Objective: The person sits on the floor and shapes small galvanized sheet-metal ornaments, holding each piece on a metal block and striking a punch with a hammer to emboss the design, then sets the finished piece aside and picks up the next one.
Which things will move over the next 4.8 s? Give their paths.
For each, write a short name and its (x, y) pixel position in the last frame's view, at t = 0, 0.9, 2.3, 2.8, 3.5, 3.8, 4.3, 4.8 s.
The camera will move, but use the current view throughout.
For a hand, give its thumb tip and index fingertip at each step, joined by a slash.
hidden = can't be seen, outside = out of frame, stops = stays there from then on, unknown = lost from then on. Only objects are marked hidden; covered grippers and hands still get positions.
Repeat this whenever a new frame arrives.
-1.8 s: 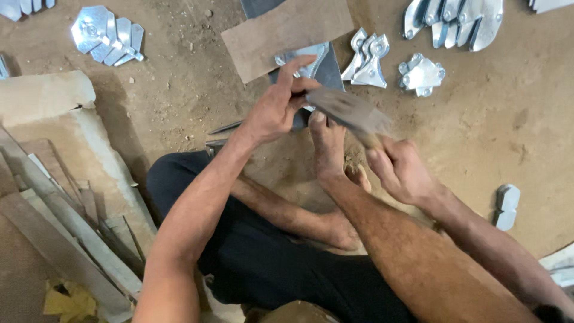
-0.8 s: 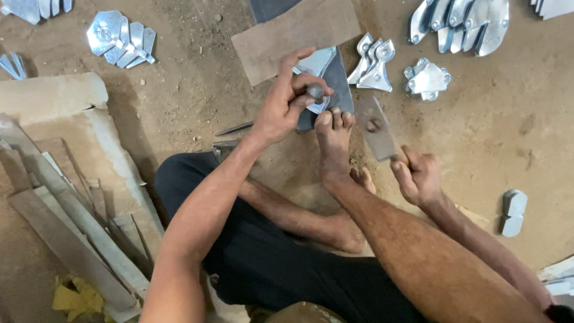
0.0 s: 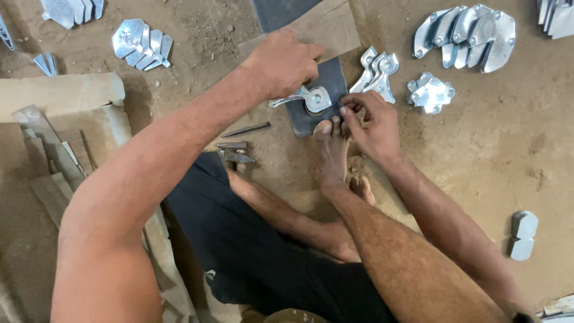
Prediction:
wooden-handled hammer: hidden (388, 173) (388, 173) (388, 173) (388, 173) (388, 157) (456, 181) (375, 140)
short thick steel punch: hidden hidden hidden hidden (318, 95) (321, 102) (324, 109) hidden
fishtail-shaped sheet-metal ornament: (303, 95) (313, 84) (311, 93) (311, 94) (308, 97) (304, 91) stops
left hand: (301, 75)/(300, 80) (301, 93)/(297, 88) (306, 100)/(304, 97) (307, 104)/(304, 102) (314, 106)/(329, 84) (313, 106)/(330, 96) (314, 108)/(324, 80) (312, 106)/(325, 78)
right hand: (344, 112)/(345, 101) (326, 88)/(330, 82) (327, 99)/(331, 93) (328, 103)/(331, 98) (333, 106)/(337, 100) (380, 159)/(397, 150) (412, 180)/(395, 169) (380, 157)/(380, 164)

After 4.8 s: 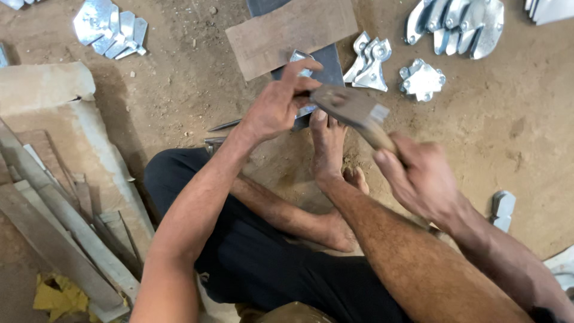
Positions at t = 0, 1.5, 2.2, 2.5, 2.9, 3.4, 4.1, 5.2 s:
wooden-handled hammer: (372, 130) (375, 137) (406, 153) (362, 125) (366, 126) (364, 127) (380, 127) (366, 162)
short thick steel punch: hidden (312, 91) (314, 96) hidden hidden hidden (311, 93) (207, 102)
long thin pointed punch: (225, 126) (225, 126) (225, 126) (225, 126) (225, 126) (225, 126) (225, 126) (252, 123)
fishtail-shaped sheet-metal ornament: (303, 81) (303, 81) (303, 81) (303, 81) (303, 81) (303, 81) (303, 81) (373, 82)
left hand: (302, 95)/(316, 65) (303, 90)/(297, 44) (300, 96)/(308, 54) (299, 96)/(310, 56) (303, 95)/(312, 57) (307, 97)/(317, 66) (307, 91)/(307, 46) (244, 120)/(246, 108)
right hand: (376, 147)/(375, 154) (373, 157)/(380, 163) (379, 150)/(383, 171) (380, 151)/(382, 169) (383, 154)/(383, 173) (394, 157)/(384, 169) (391, 154)/(385, 172) (371, 71)/(370, 65)

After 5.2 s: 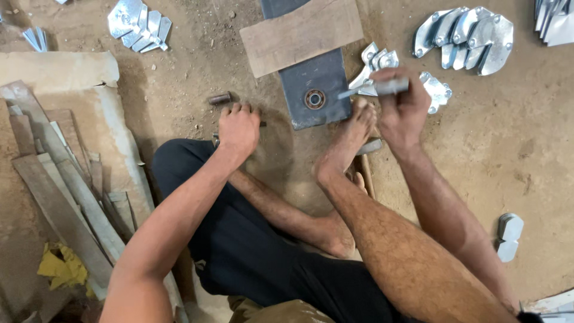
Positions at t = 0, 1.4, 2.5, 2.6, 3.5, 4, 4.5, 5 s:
wooden-handled hammer: (366, 166) (366, 166) (366, 166) (366, 166) (458, 157) (385, 174) stops
long thin pointed punch: (261, 124) (234, 114) (343, 90) (345, 93) (355, 103) (337, 81) (315, 67) (340, 94)
fishtail-shaped sheet-metal ornament: (375, 87) (328, 100) (347, 115) (347, 115) (347, 115) (347, 115) (393, 94) (354, 122)
left hand: (254, 121)/(257, 110) (235, 103)/(241, 103) (336, 100)/(346, 96) (336, 102)/(347, 96) (330, 107)/(348, 94) (334, 97)/(344, 88) (323, 88)/(326, 74) (337, 107)/(346, 98)
right hand: (379, 81)/(377, 76) (337, 123)/(346, 93) (359, 136)/(375, 121) (366, 150)/(380, 147) (350, 112)/(351, 102) (393, 156)/(407, 139) (406, 94)/(411, 84) (365, 131)/(365, 128)

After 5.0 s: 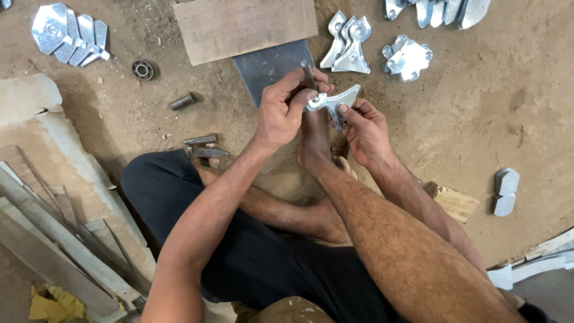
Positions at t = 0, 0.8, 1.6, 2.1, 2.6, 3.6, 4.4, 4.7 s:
wooden-handled hammer: (344, 149) (369, 153) (408, 140) (379, 158) (379, 158) hidden (403, 142) (385, 110)
long thin pointed punch: (309, 77) (327, 88) (321, 78) (292, 65) (281, 62) (301, 69) (329, 88) (323, 89)
fishtail-shaped sheet-metal ornament: (334, 101) (337, 102) (337, 102) (336, 95) (406, 110) stops
fishtail-shaped sheet-metal ornament: (354, 49) (354, 49) (354, 49) (354, 49) (354, 49) (335, 98) (337, 103) (337, 103)
left hand: (312, 90)/(320, 78) (306, 98)/(325, 80) (309, 88)/(325, 76) (300, 80)/(306, 65) (295, 79)/(298, 62) (306, 85)/(313, 71) (304, 97)/(324, 81) (303, 100)/(324, 82)
right hand: (348, 107)/(347, 104) (368, 161)/(379, 153) (332, 120)/(334, 99) (342, 95)/(341, 84) (355, 60)/(374, 41) (342, 126)/(347, 114) (374, 146)/(377, 143) (368, 136)/(374, 141)

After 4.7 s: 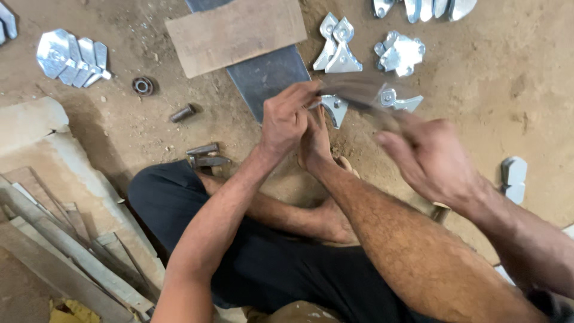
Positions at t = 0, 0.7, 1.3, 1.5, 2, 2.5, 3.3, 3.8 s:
wooden-handled hammer: (377, 108) (351, 142) (351, 142) (351, 142) (369, 143) (374, 110) (364, 152) (364, 152)
long thin pointed punch: (318, 92) (284, 59) (299, 79) (302, 80) (318, 87) (319, 90) (277, 67) (281, 66)
fishtail-shaped sheet-metal ornament: (333, 105) (323, 89) (319, 103) (320, 101) (320, 101) (320, 101) (376, 93) (404, 106)
left hand: (300, 103)/(319, 85) (297, 77)/(299, 61) (305, 93)/(312, 78) (302, 91)/(311, 80) (302, 97)/(315, 81) (299, 105)/(320, 84) (293, 83)/(296, 68) (294, 83)/(296, 68)
right hand: (366, 135)/(373, 139) (316, 97)/(319, 54) (341, 104)/(343, 99) (353, 110)/(354, 105) (376, 160)/(386, 157) (406, 155)/(413, 154) (391, 94)/(393, 78) (355, 57)/(368, 32)

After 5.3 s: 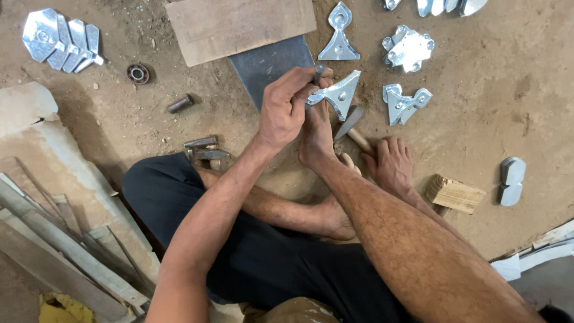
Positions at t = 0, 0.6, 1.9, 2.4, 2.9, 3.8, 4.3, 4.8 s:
wooden-handled hammer: (361, 140) (539, 184) (347, 131) (347, 131) (383, 131) (362, 146) stops
long thin pointed punch: (318, 75) (331, 83) (283, 61) (316, 74) (329, 79) (300, 63) (262, 60) (268, 48)
fishtail-shaped sheet-metal ornament: (335, 94) (335, 94) (320, 85) (324, 94) (324, 94) (324, 94) (395, 96) (390, 100)
left hand: (308, 83)/(323, 71) (305, 96)/(327, 75) (296, 78)/(302, 60) (310, 84)/(320, 73) (308, 89)/(324, 71) (302, 76)/(309, 66) (276, 69)/(279, 58) (277, 57)/(281, 48)
right hand: (365, 157)/(379, 147) (316, 92)/(309, 84) (342, 96)/(343, 92) (356, 113)/(364, 109) (331, 96)/(332, 82) (310, 92)/(314, 73) (408, 98)/(414, 90) (369, 38)/(375, 24)

